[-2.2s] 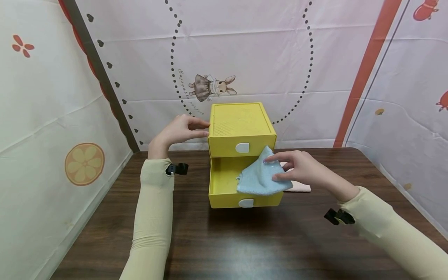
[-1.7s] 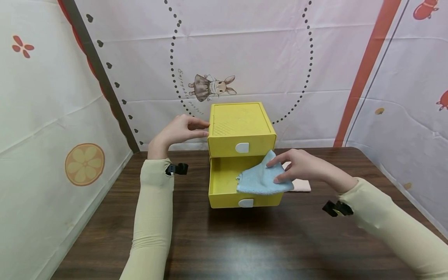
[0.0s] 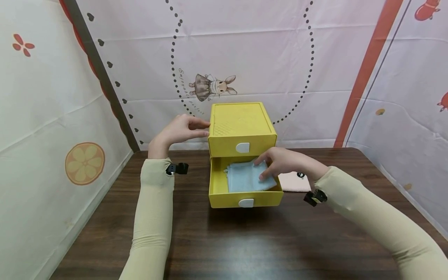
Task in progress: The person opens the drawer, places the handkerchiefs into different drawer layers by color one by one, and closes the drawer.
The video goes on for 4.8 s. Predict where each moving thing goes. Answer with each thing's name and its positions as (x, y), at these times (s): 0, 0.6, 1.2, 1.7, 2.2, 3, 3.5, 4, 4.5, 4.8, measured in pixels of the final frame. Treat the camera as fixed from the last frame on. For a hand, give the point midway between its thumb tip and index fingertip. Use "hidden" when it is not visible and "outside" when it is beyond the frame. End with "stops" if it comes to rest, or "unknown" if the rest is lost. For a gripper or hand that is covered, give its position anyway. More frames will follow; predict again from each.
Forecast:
right hand: (255, 173) (256, 172) (254, 173) (254, 173) (258, 176) (261, 173) (257, 166) (259, 177) (260, 189) (261, 196)

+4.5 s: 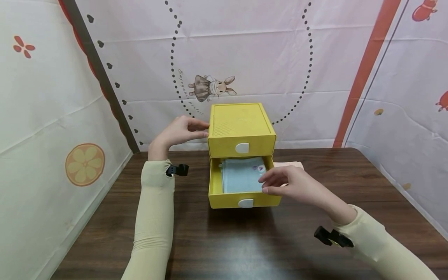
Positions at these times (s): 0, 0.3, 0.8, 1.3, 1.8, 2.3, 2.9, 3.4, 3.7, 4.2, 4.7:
yellow drawer with white handle: (245, 201) (245, 201) (245, 201) (245, 201) (245, 201) (245, 200) (244, 193) (243, 186) (243, 183) (243, 178) (242, 173)
right hand: (259, 189) (260, 196) (260, 208) (256, 216) (250, 215) (248, 214) (246, 206) (246, 198) (245, 193) (244, 186) (243, 181)

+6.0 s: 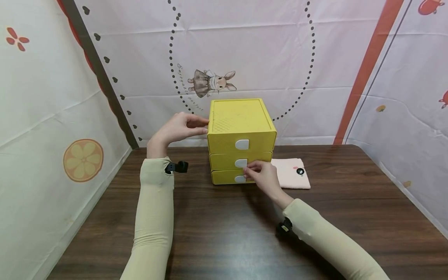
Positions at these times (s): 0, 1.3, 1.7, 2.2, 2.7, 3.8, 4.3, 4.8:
yellow drawer with white handle: (240, 177) (240, 177) (240, 177) (240, 178) (240, 178) (241, 185) (241, 191) (241, 196)
right hand: (241, 169) (244, 174) (246, 179) (243, 183) (243, 184) (244, 192) (245, 197) (245, 203)

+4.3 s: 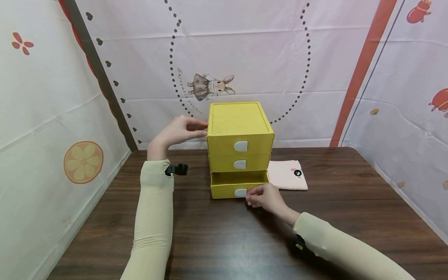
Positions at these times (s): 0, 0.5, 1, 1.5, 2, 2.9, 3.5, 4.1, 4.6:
yellow drawer with white handle: (240, 191) (240, 196) (240, 201) (240, 205) (241, 210) (242, 214) stops
right hand: (244, 198) (244, 203) (245, 209) (246, 213) (246, 219) (246, 224) (249, 225) (262, 226) (275, 216)

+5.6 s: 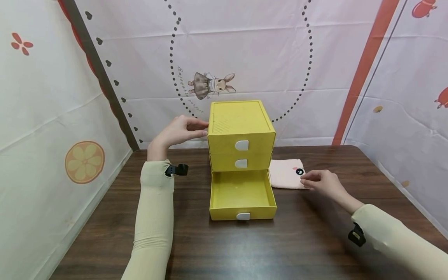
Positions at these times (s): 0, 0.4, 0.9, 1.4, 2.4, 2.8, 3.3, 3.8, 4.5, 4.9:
pale pink handkerchief: (288, 174) (288, 174) (288, 174) (287, 174) (287, 173) (287, 173) (287, 173) (288, 171) (293, 172) (297, 172)
right hand: (300, 181) (302, 176) (298, 173) (293, 173) (292, 173) (293, 173) (293, 171) (295, 168) (298, 165) (302, 163)

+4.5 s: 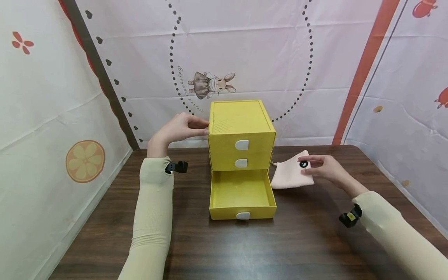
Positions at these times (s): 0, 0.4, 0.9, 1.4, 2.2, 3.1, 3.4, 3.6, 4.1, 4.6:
pale pink handkerchief: (293, 172) (297, 171) (299, 173) (296, 174) (284, 177) (261, 180) (255, 181) (253, 182) (247, 184) (251, 190)
right hand: (298, 165) (302, 163) (304, 163) (301, 165) (289, 168) (264, 171) (259, 172) (255, 173) (246, 175) (255, 182)

